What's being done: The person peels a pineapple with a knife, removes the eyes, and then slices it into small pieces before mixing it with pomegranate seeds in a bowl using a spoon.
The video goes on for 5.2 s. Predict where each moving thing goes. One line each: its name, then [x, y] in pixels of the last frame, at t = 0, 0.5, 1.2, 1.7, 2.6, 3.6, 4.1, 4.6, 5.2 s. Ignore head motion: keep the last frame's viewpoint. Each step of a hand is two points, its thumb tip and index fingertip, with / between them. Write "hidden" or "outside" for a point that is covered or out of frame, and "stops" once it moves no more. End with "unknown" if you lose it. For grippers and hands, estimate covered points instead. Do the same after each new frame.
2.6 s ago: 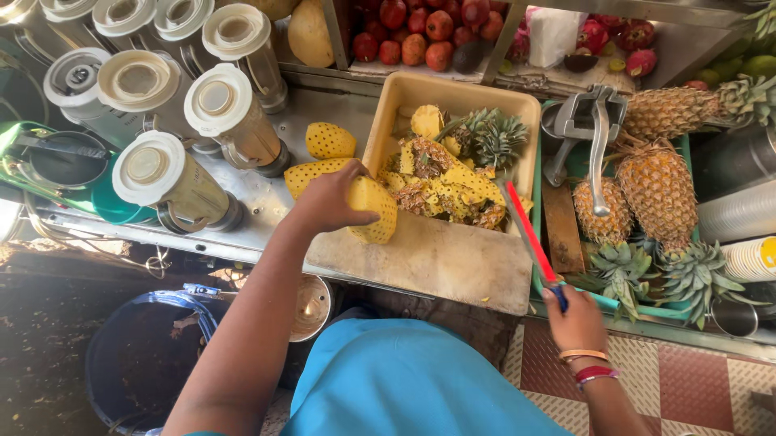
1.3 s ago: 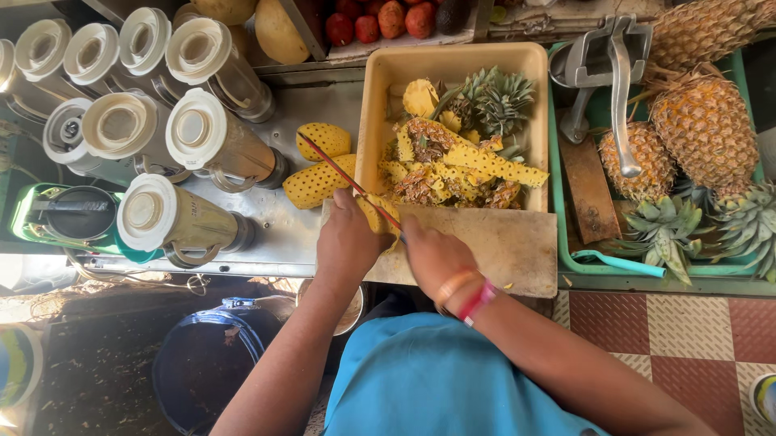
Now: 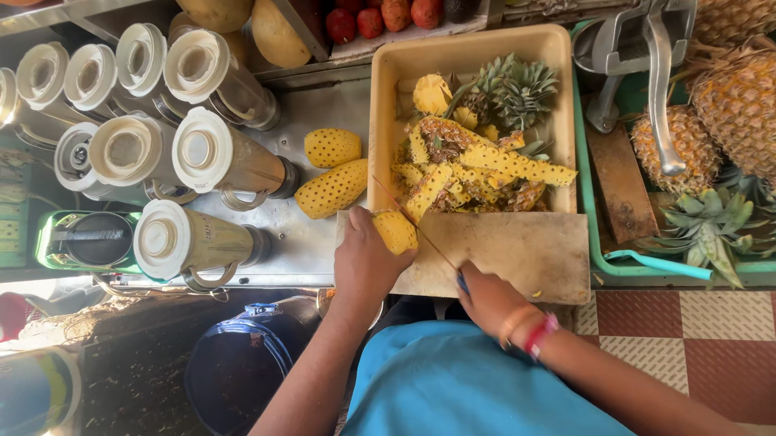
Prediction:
peeled pineapple: [393, 234] [389, 243] [387, 251] [383, 246] [382, 240] [379, 238] [382, 265] [393, 279] [393, 279]
red-bladed knife with blue handle: [430, 243] [468, 280] [354, 223] [375, 217] [400, 220] [431, 249] [521, 233] [522, 249] [441, 229]
left hand: [414, 254]/[367, 222] [413, 241]/[370, 219] [406, 243]/[354, 213] [406, 251]/[358, 220] [408, 248]/[360, 220] [406, 245]/[358, 221] [396, 259]/[361, 207] [396, 135]/[381, 139] outside
right hand: [457, 288]/[461, 276] [502, 324]/[507, 315] [427, 263]/[426, 247] [436, 265]/[431, 245] [423, 249]/[422, 233] [458, 291]/[464, 286] [555, 262]/[560, 251] [549, 270]/[570, 232] [564, 313]/[571, 292]

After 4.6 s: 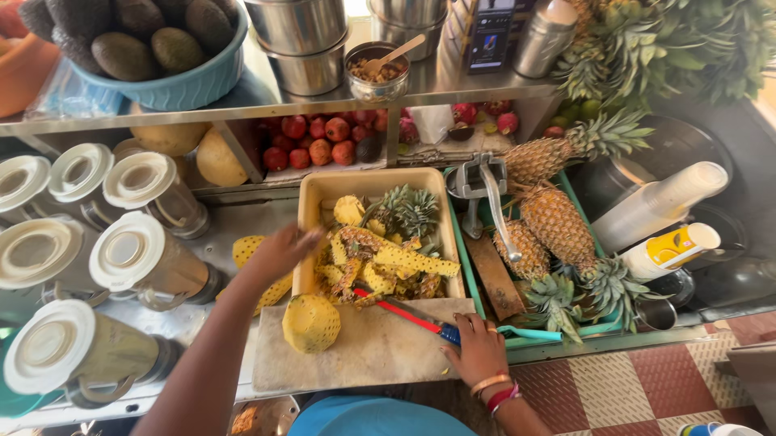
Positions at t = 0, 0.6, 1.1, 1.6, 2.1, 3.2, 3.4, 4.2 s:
red-bladed knife with blue handle: [415, 316] [351, 299] stops
steel bowl of mixed fruit: [377, 71] [383, 72] [418, 194] [413, 319] [413, 333] [408, 333] [405, 330] [410, 342]
wooden spoon: [396, 53] [402, 53] [447, 190] [469, 311] [428, 366] [433, 329] [436, 364] [453, 320]
left hand: [319, 236]/[308, 242] [373, 73]/[378, 89] [393, 224]/[385, 208] [386, 316]/[380, 302] [383, 317]/[384, 310] [374, 320]/[376, 312] [371, 316]/[377, 311] [384, 322]/[377, 313]
right hand: [446, 347]/[456, 313] [469, 396]/[472, 376] [495, 321]/[499, 293] [485, 309]/[480, 298] [452, 366]/[444, 358] [459, 333]/[449, 325] [458, 356]/[448, 353] [478, 324]/[470, 316]

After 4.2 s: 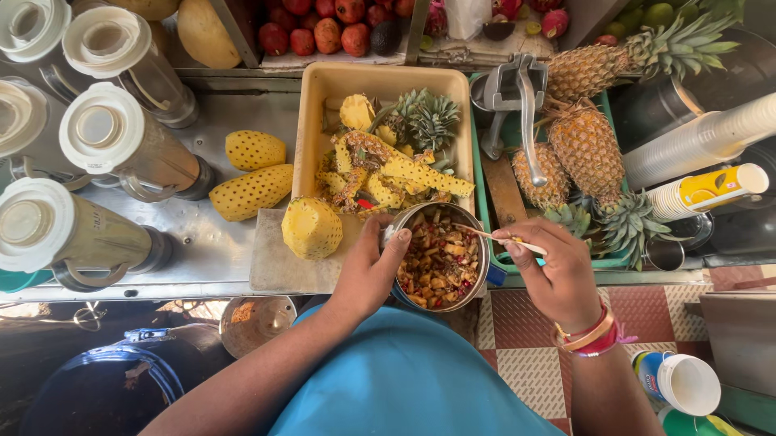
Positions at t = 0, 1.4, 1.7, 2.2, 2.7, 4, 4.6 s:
red-bladed knife with blue handle: [367, 206] [367, 206] [367, 206] [367, 206] [367, 206] [431, 246] [422, 207]
steel bowl of mixed fruit: [436, 257] [443, 255] [482, 295] [487, 332] [461, 184] hidden hidden
wooden spoon: [498, 239] [512, 260] [760, 301] [641, 246] [521, 191] hidden hidden
left hand: [405, 233]/[394, 223] [405, 238]/[399, 226] [401, 289]/[408, 263] [413, 328]/[419, 287] [396, 162]/[413, 169] [323, 121]/[314, 101] [325, 246]/[304, 200]
right hand: [516, 244]/[506, 236] [558, 246]/[541, 250] [704, 246]/[679, 235] [735, 265]/[702, 250] [525, 218]/[536, 168] [454, 277]/[451, 265] [431, 252]/[429, 250]

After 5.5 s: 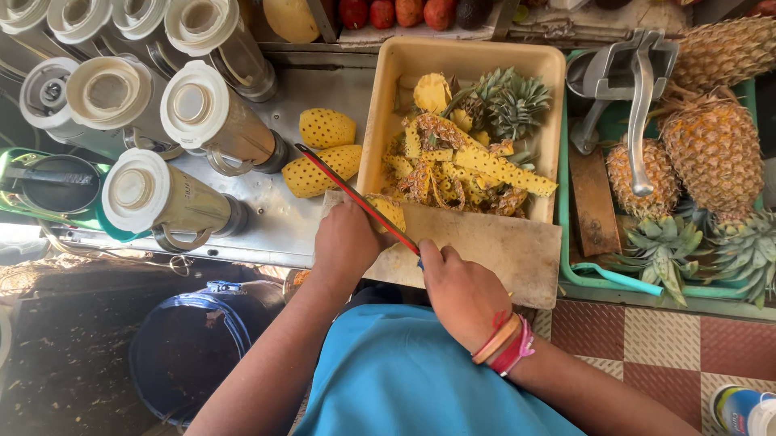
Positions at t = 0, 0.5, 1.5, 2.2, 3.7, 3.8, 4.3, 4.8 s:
peeled pineapple: [384, 218] [390, 209] [395, 207] [396, 202] [395, 223] [395, 222] [400, 214] [403, 209]
red-bladed knife with blue handle: [370, 210] [382, 205] [386, 192] [422, 229] [503, 250] [435, 228] [403, 229] [415, 225]
left hand: [398, 238]/[365, 218] [399, 236]/[365, 213] [401, 238]/[362, 210] [399, 240]/[361, 207] [398, 245]/[356, 188] [397, 241]/[356, 197] [398, 239]/[356, 206] [399, 236]/[358, 206]
right hand: [427, 269]/[431, 255] [434, 268]/[440, 259] [418, 244]/[424, 237] [443, 275]/[447, 262] [488, 280]/[494, 257] [456, 273]/[458, 251] [450, 291]/[453, 278] [448, 288]/[450, 272]

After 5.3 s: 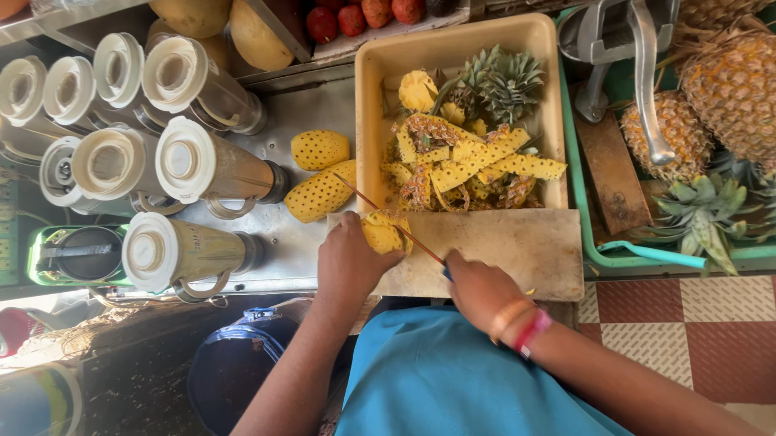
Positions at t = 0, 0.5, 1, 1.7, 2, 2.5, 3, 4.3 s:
peeled pineapple: [384, 234] [383, 234] [383, 233] [385, 244] [387, 236] [393, 230] [386, 233] [367, 231]
red-bladed knife with blue handle: [401, 229] [398, 222] [399, 220] [501, 231] [435, 248] [405, 244] [410, 239] [455, 262]
left hand: [401, 254]/[356, 224] [401, 255]/[357, 222] [399, 256]/[355, 222] [390, 270]/[366, 203] [398, 253]/[354, 217] [400, 250]/[354, 217] [400, 250]/[354, 217] [373, 228]/[324, 203]
right hand: [453, 282]/[453, 267] [437, 267]/[440, 254] [430, 258]/[434, 252] [512, 285]/[509, 276] [460, 282]/[459, 260] [464, 302]/[468, 286] [464, 295]/[466, 279] [489, 318]/[494, 317]

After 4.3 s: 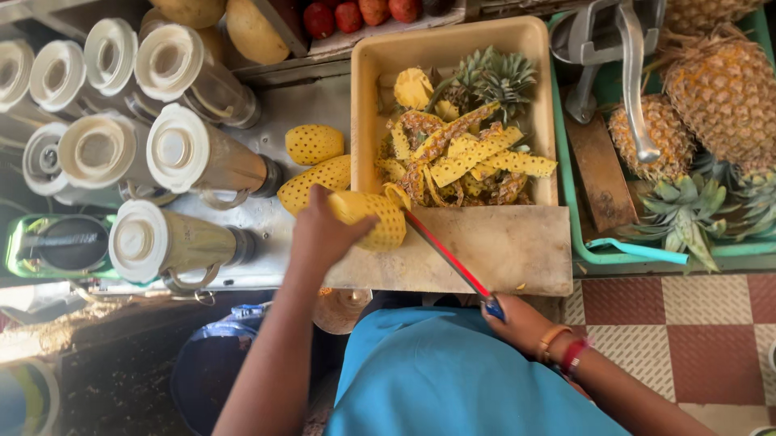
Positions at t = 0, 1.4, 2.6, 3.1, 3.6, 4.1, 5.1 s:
peeled pineapple: [370, 220] [272, 277] [292, 253] stops
red-bladed knife with blue handle: [451, 259] [500, 270] [545, 235] [721, 307] [757, 335] outside [588, 251]
pale cutting board: [455, 248] [455, 248] [448, 215] [495, 206] stops
large unpeeled pineapple with crown: [723, 103] [723, 103] [723, 103] [723, 103] [707, 95] outside [434, 225]
left hand: [374, 219]/[326, 193] [282, 274]/[269, 265] [386, 246]/[354, 210] [687, 212]/[745, 182] [703, 147]/outside outside [452, 279]/[446, 199]
right hand: [483, 315]/[488, 314] [526, 313]/[532, 296] [529, 291]/[527, 291] [673, 362]/[694, 344] [752, 354]/[766, 346] outside/[775, 323] [568, 314]/[566, 297]

